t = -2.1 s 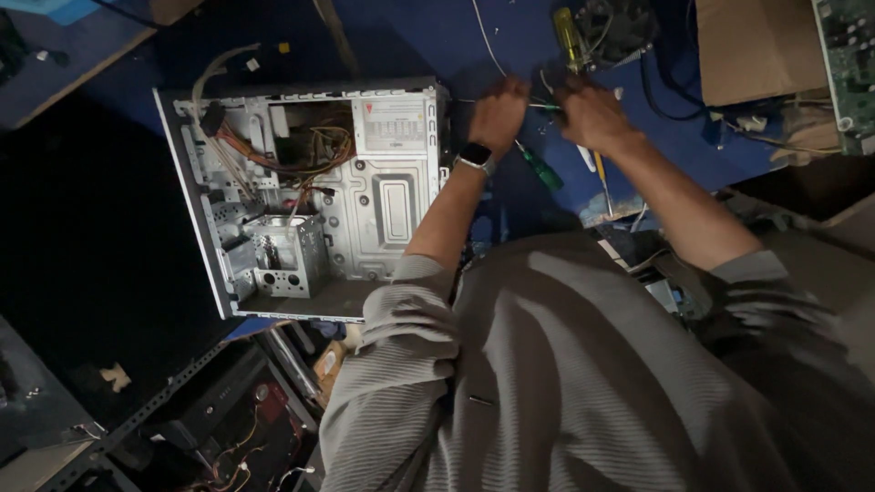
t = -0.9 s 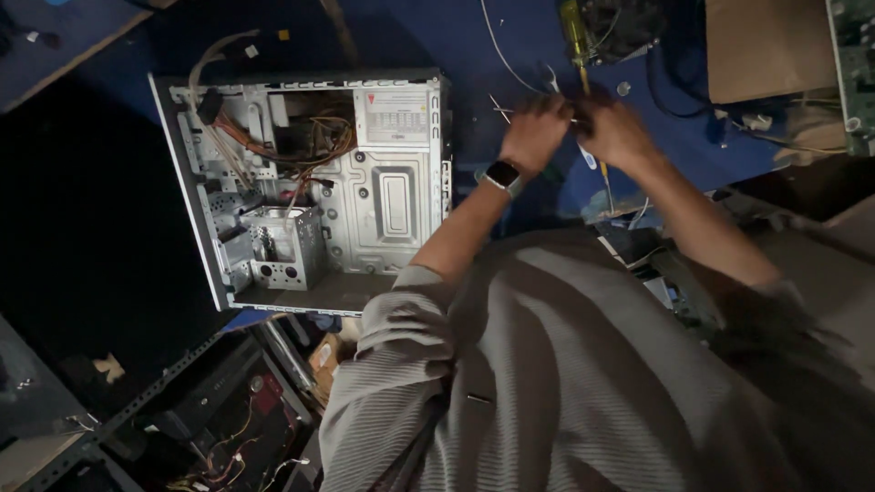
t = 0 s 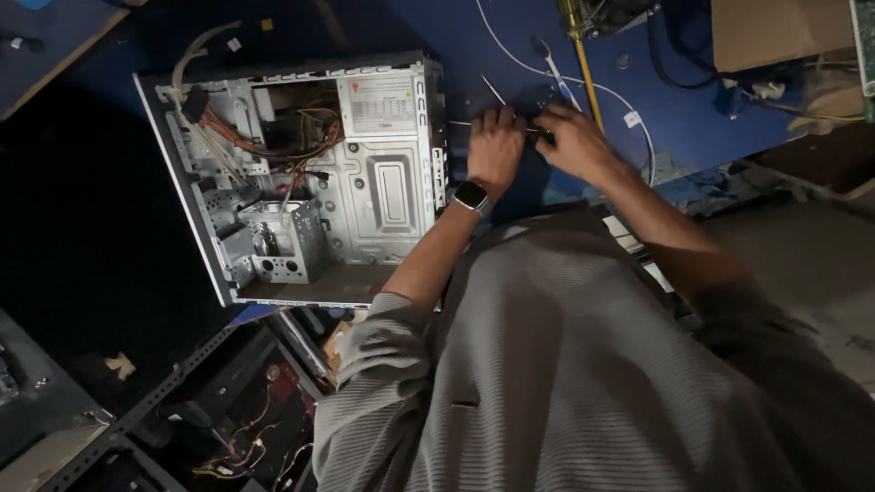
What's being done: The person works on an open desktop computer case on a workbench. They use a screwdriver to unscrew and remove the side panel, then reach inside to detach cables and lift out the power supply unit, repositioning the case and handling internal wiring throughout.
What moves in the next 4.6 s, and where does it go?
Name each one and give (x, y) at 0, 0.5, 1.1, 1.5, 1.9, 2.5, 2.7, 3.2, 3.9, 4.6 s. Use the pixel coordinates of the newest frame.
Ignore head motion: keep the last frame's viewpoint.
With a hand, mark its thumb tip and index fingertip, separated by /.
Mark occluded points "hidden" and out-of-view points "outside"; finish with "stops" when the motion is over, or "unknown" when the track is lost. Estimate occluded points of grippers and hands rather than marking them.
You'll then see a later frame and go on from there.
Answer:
left hand: (516, 132)/(516, 125) (514, 136)/(516, 127) (515, 137)/(518, 123) (520, 136)/(524, 122) (515, 138)/(519, 124) (518, 126)/(524, 112) (524, 125)/(527, 113) (524, 128)/(525, 125) (527, 125)/(530, 118) (524, 123)/(530, 109)
right hand: (539, 143)/(538, 120) (542, 143)/(540, 119) (545, 141)/(543, 117) (550, 140)/(547, 118) (548, 141)/(544, 119) (554, 137)/(554, 114) (557, 135)/(556, 115) (558, 141)/(552, 112) (561, 138)/(547, 113) (556, 139)/(550, 121)

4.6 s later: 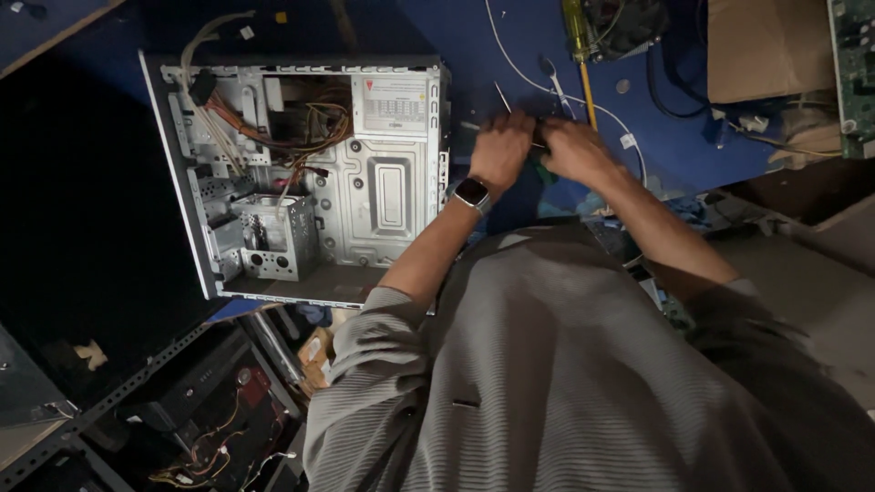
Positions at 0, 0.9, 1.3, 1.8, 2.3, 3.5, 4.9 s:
open metal computer case: (305, 182) (305, 182) (305, 182) (305, 182) (305, 182) (329, 181) (378, 148)
grey power supply unit: (391, 105) (391, 105) (391, 105) (391, 105) (391, 105) (405, 70) (453, 1)
long green-handled screwdriver: (528, 142) (472, 120) (477, 115) (525, 61) (510, 38) (484, 96) (594, 64)
left hand: (520, 139)/(526, 126) (369, 159)/(361, 142) (395, 115)/(359, 88) (398, 106)/(366, 87) (391, 106)/(362, 79) (408, 89)/(393, 43) (465, 58)/outside
right hand: (549, 156)/(544, 139) (445, 122)/(442, 131) (454, 121)/(446, 117) (494, 67)/(500, 64) (463, 75)/(490, 76) (469, 157)/(477, 125) (579, 80)/(593, 54)

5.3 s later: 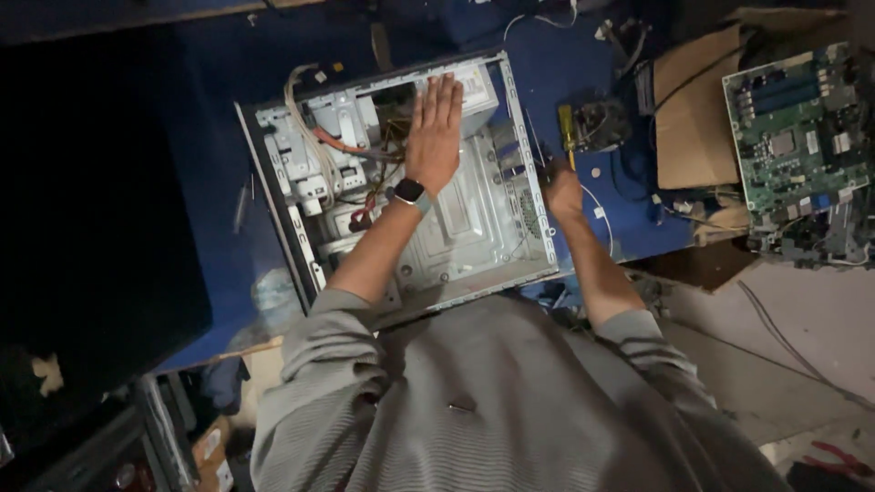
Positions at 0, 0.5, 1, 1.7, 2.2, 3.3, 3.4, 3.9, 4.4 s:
grey power supply unit: (461, 96) (462, 92) (465, 93) (465, 98) (469, 98) (495, 162) (508, 154) (549, 149) (561, 184)
bundle of coloured power cables: (383, 148) (383, 148) (380, 151) (387, 151) (402, 145) (415, 205) (423, 203) (428, 203) (432, 218)
left hand: (444, 131)/(458, 77) (437, 152)/(420, 107) (424, 167)/(416, 136) (424, 164)/(424, 128) (484, 215)/(483, 188) (462, 263)/(466, 248) (462, 259)/(471, 247) (483, 180)/(505, 175) (527, 202)/(542, 192)
right hand: (535, 161)/(541, 157) (498, 129)/(503, 106) (421, 108)/(475, 54) (428, 131)/(488, 59) (443, 132)/(488, 68) (481, 195)/(543, 138) (494, 191)/(558, 133) (512, 202)/(604, 143) (552, 294)/(637, 249)

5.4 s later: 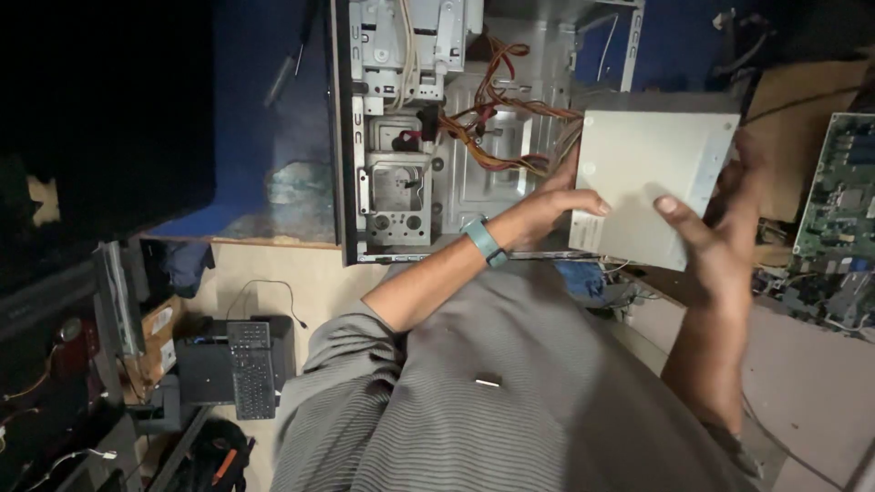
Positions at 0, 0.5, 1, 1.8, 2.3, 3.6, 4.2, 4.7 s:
grey power supply unit: (654, 180) (602, 149) (548, 162) (532, 173) (519, 185) (467, 126) (526, 150) (573, 116)
bundle of coloured power cables: (503, 139) (490, 116) (481, 90) (474, 95) (464, 111) hidden (465, 74) (492, 175)
left hand: (601, 208)/(601, 132) (572, 198)/(531, 131) (509, 174)/(490, 92) (501, 200)/(462, 98) (479, 245)/(457, 141) (374, 149)/(419, 112) (448, 148)/(445, 113) (480, 154)/(478, 112)
right hand: (661, 204)/(735, 138) (578, 193)/(682, 165) (519, 243)/(613, 181) (521, 255)/(590, 197) (525, 271)/(576, 210) (485, 247)/(577, 202) (510, 206)/(633, 177) (622, 131)/(643, 83)

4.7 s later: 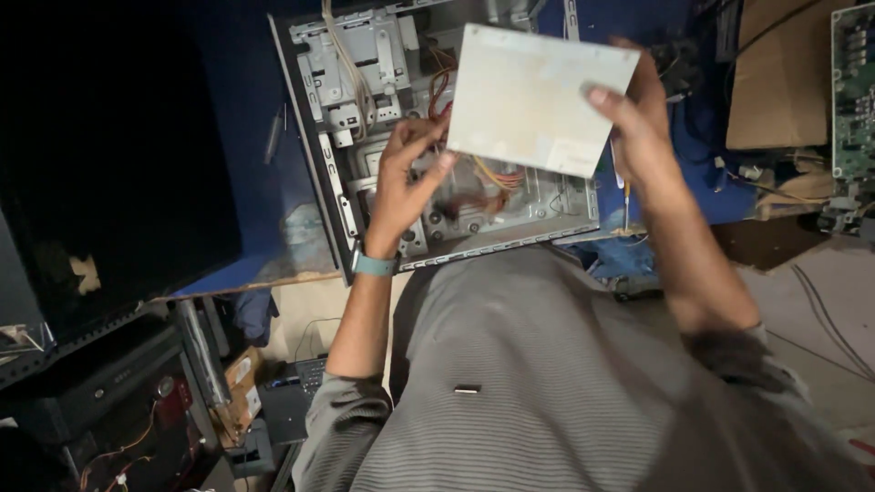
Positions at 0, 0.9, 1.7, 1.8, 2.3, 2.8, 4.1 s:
grey power supply unit: (539, 101) (494, 55) (564, 100) (567, 100) (532, 105) (543, 107) (525, 64)
bundle of coloured power cables: (479, 178) (436, 169) (507, 165) (509, 165) (438, 120) (445, 125) (492, 120)
left hand: (454, 161)/(446, 123) (419, 82)/(431, 65) (472, 132)/(422, 90) (481, 143)/(441, 99) (542, 179)/(555, 138) (550, 177)/(554, 130) (503, 173)/(492, 135)
right hand: (593, 103)/(611, 49) (541, 100)/(563, 18) (620, 115)/(622, 84) (619, 114)/(627, 86) (581, 113)/(585, 106) (584, 121)/(609, 102) (555, 109)/(540, 19)

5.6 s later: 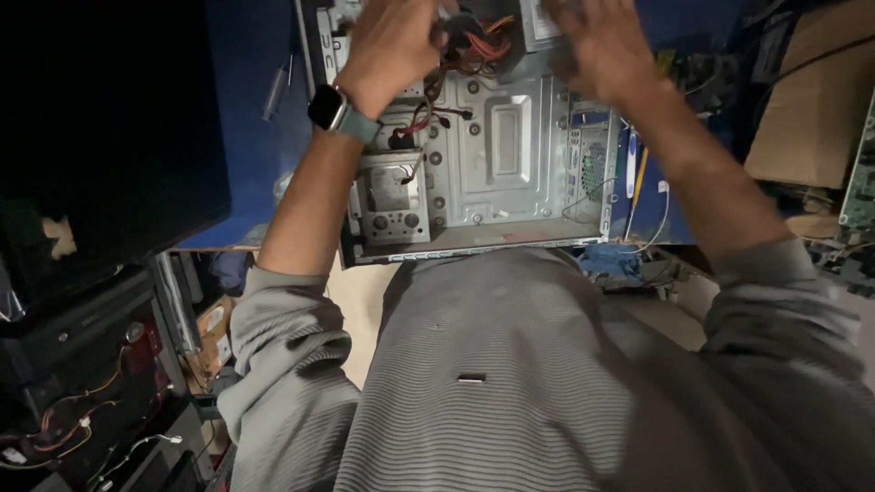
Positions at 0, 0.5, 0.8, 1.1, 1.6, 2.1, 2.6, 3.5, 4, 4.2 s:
bundle of coloured power cables: (472, 44) (530, 118) (536, 120) (547, 124) (534, 113) (494, 89) (488, 100) (511, 107) (517, 121) (519, 123)
left hand: (436, 33)/(449, 4) (539, 188)/(548, 157) (537, 206)/(533, 183) (518, 216)/(511, 183) (487, 188)/(483, 165) (482, 88)/(475, 71) (467, 132)/(466, 106) (518, 191)/(504, 179) (516, 247)/(509, 217) (513, 251)/(508, 220)
right hand: (557, 73)/outside (544, 153)/(528, 111) (557, 168)/(538, 145) (568, 172)/(567, 163) (498, 162)/(493, 137) (491, 94)/(499, 98) (493, 97)/(495, 111) (450, 120)/(441, 109) (448, 138)/(446, 132) (454, 142)/(447, 137)

